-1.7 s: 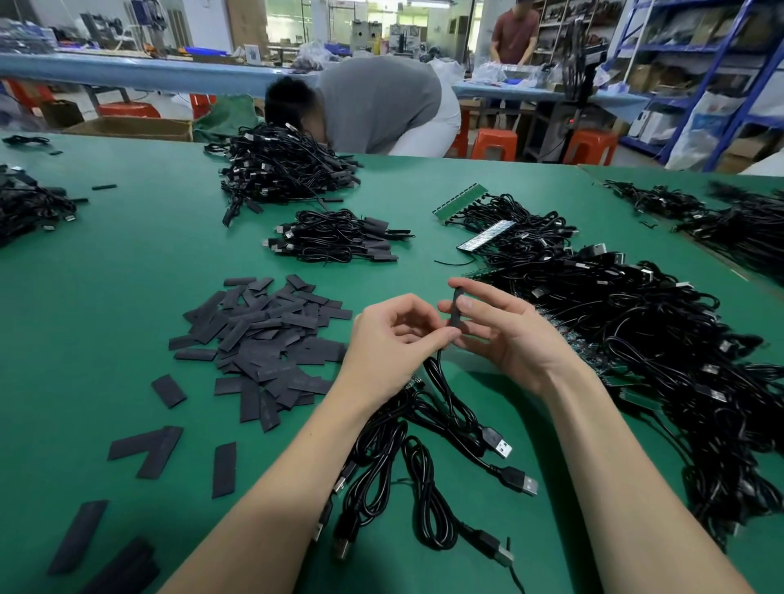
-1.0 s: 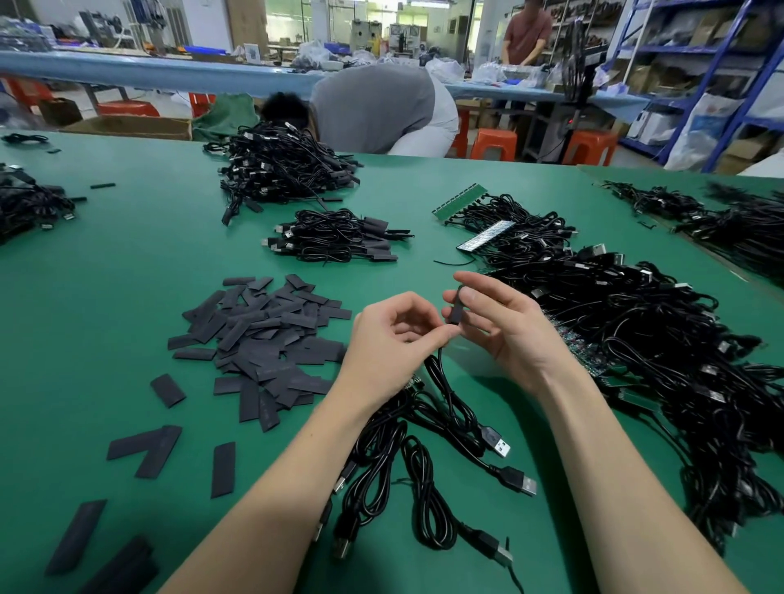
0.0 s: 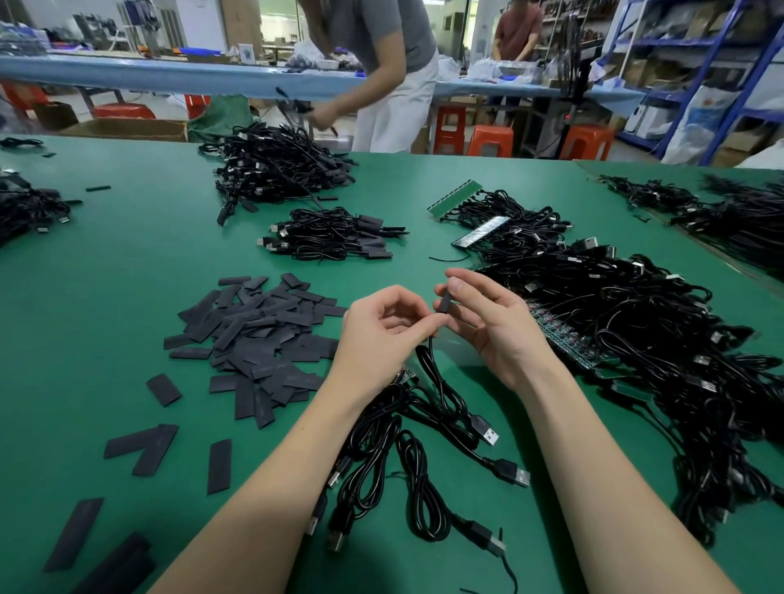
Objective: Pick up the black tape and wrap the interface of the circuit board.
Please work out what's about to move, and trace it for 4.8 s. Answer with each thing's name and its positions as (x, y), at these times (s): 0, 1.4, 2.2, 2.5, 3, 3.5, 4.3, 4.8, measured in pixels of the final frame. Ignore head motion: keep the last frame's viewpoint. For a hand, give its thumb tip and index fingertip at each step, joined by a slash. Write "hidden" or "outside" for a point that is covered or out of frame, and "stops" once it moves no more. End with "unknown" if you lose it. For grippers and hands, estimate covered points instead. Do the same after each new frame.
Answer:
coiled black USB cable with small circuit board: (443, 387) (413, 321) hidden hidden hidden hidden hidden hidden
flat black tape sleeve: (446, 300) (454, 241) hidden hidden hidden hidden hidden hidden
circuit board panel with attached USB cables: (387, 443) (387, 443) (387, 443) (387, 443) (378, 440) (372, 444) (392, 400) (392, 404)
left hand: (448, 317)/(432, 316) (429, 275)/(430, 273) (345, 258)/(335, 244) (393, 258)/(386, 261) (382, 288)/(379, 298) (388, 280)/(376, 282) (412, 321)/(413, 311) (408, 322)/(411, 312)
right hand: (452, 284)/(445, 272) (466, 269)/(458, 271) (440, 293)/(432, 296) (437, 296)/(429, 301) (382, 370)/(408, 361) (376, 352)/(389, 359) (418, 315)/(412, 316) (418, 318)/(412, 318)

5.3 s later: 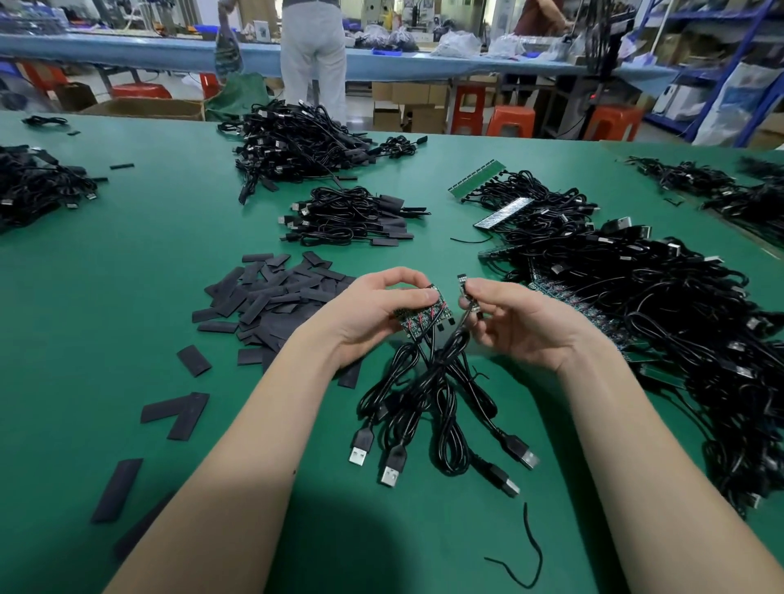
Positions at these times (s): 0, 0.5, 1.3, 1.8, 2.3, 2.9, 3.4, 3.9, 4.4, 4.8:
circuit board panel with attached USB cables: (426, 386) (447, 405) stops
coiled black USB cable with small circuit board: (448, 355) (427, 356) (434, 365) (433, 364) (432, 363) stops
flat black tape sleeve: hidden hidden hidden hidden hidden (466, 283) (472, 296) (489, 276) (494, 266) (496, 268)
left hand: (441, 300)/(432, 288) (437, 275)/(442, 273) (465, 310)/(460, 296) unknown
right hand: (456, 290)/(460, 291) (444, 277)/(444, 278) (419, 262)/(419, 262) (330, 328)/(322, 317) (371, 250)/(368, 248) (462, 303)/(472, 295) (470, 298)/(466, 292) (488, 287)/(479, 265) (490, 276)/(491, 256) (491, 279)/(492, 259)

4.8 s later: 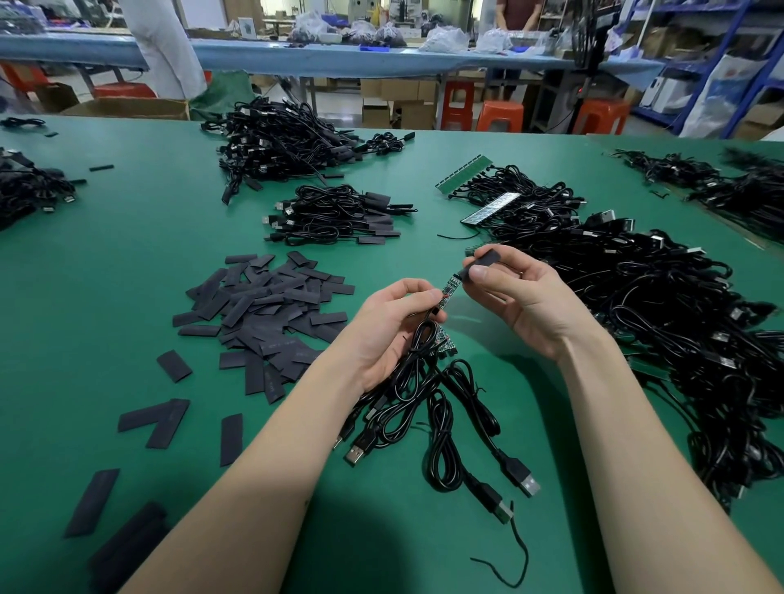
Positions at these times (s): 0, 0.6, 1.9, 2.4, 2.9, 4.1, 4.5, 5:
coiled black USB cable with small circuit board: (412, 361) (410, 364) (379, 350) (379, 348) (398, 350) (405, 346) stops
flat black tape sleeve: (479, 265) (479, 268) (458, 278) (447, 278) (453, 285) (467, 267) (464, 267) (461, 275)
left hand: (442, 298)/(434, 295) (444, 300)/(437, 296) (420, 296)/(412, 288) (419, 290)/(412, 286) (437, 315)/(427, 298) (442, 287)/(440, 286) (447, 288)/(443, 279) (446, 296)/(441, 282)
right hand: (474, 275)/(475, 255) (474, 277)/(476, 259) (455, 296)/(450, 270) (440, 297)/(439, 271) (452, 284)/(446, 276) (461, 266)/(457, 265) (459, 265)/(456, 264) (457, 272)/(451, 271)

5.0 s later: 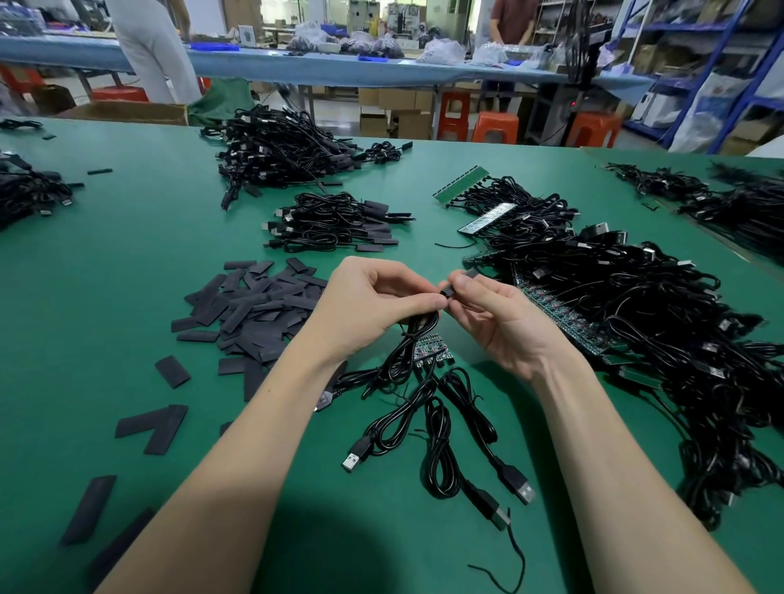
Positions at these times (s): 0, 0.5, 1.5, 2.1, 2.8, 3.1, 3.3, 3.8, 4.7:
coiled black USB cable with small circuit board: (403, 350) (403, 350) (397, 343) (397, 346) (407, 316) (376, 231) (352, 214) hidden hidden
flat black tape sleeve: (459, 284) (458, 285) (434, 271) (434, 275) (452, 257) (412, 226) (374, 209) hidden hidden
left hand: (445, 305)/(440, 291) (444, 307)/(435, 293) (426, 297)/(420, 284) (427, 298)/(421, 288) (430, 287)/(426, 284) (384, 231)/(389, 223) (334, 214)/(346, 210) (335, 248)/(334, 223) (419, 283)/(410, 292)
right hand: (456, 281)/(450, 281) (452, 284)/(445, 282) (431, 267)/(435, 250) (432, 271)/(436, 254) (474, 250)/(463, 252) (466, 257)/(445, 268) (464, 257)/(443, 269) (452, 264)/(435, 273) (421, 337)/(442, 335)

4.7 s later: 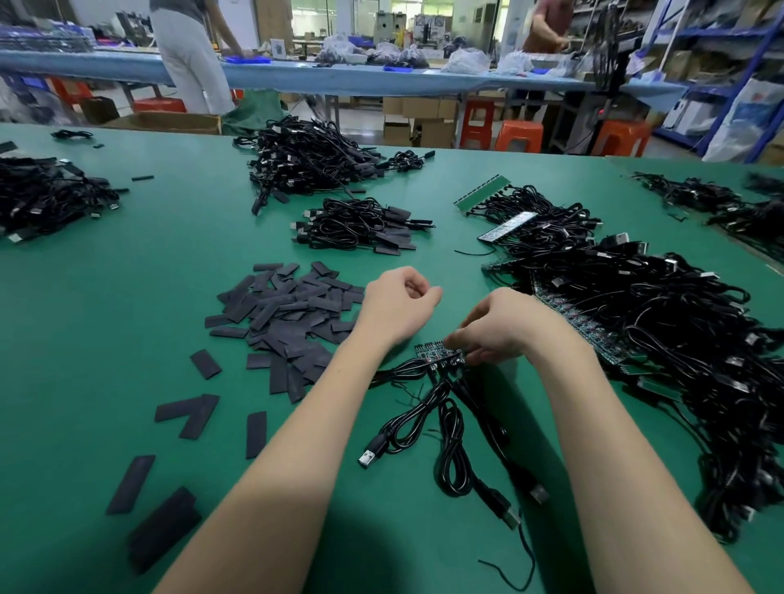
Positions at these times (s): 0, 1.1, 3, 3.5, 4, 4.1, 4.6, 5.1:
circuit board panel with attached USB cables: (446, 402) (443, 376) (455, 401) stops
flat black tape sleeve: hidden hidden hidden hidden (400, 255) (424, 251) (466, 268) (476, 264)
left hand: (438, 288)/(429, 296) (454, 305)/(467, 300) unknown
right hand: (439, 341)/(459, 339) (460, 305)/(456, 302) (350, 281)/(343, 285) (327, 308)/(326, 296) (386, 242)/(393, 245) (412, 258)/(426, 255) (468, 263)/(473, 252) (468, 262)/(470, 258)

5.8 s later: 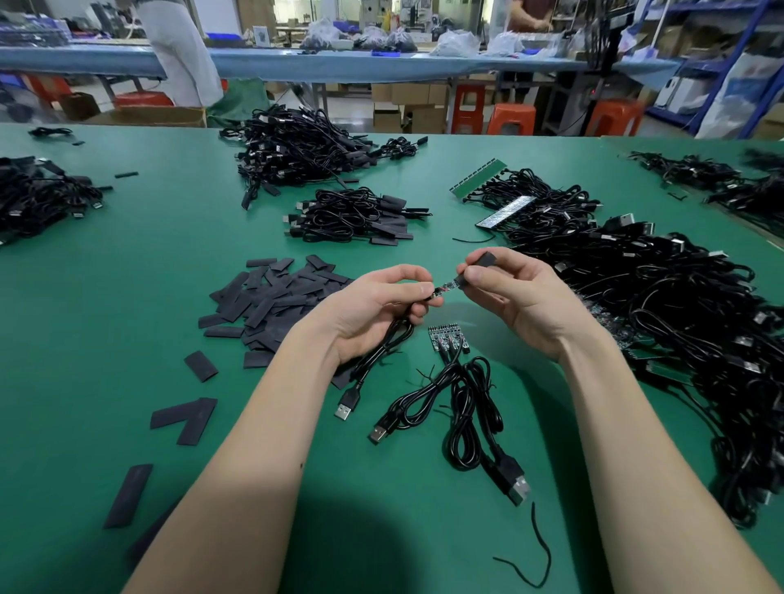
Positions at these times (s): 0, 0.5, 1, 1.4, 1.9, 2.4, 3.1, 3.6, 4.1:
coiled black USB cable with small circuit board: (385, 343) (389, 342) (389, 340) (386, 340) (393, 334) (392, 337) (394, 337) (399, 337) (423, 328)
flat black tape sleeve: (475, 269) (461, 270) (458, 268) (456, 273) (465, 271) (458, 275) (451, 273) (451, 273) (476, 262)
left hand: (432, 293)/(431, 282) (433, 290)/(430, 280) (436, 290)/(430, 283) (434, 292)/(427, 283) (442, 296)/(437, 286) (443, 298)/(438, 289) (437, 297)/(432, 285) (444, 291)/(437, 287) (454, 311)/(437, 290)
right hand: (470, 277)/(470, 261) (452, 274)/(457, 258) (452, 268)/(448, 261) (445, 279)/(441, 270) (459, 268)/(454, 268) (451, 275)/(445, 274) (458, 262)/(458, 247) (458, 265)/(452, 255) (482, 253)/(484, 248)

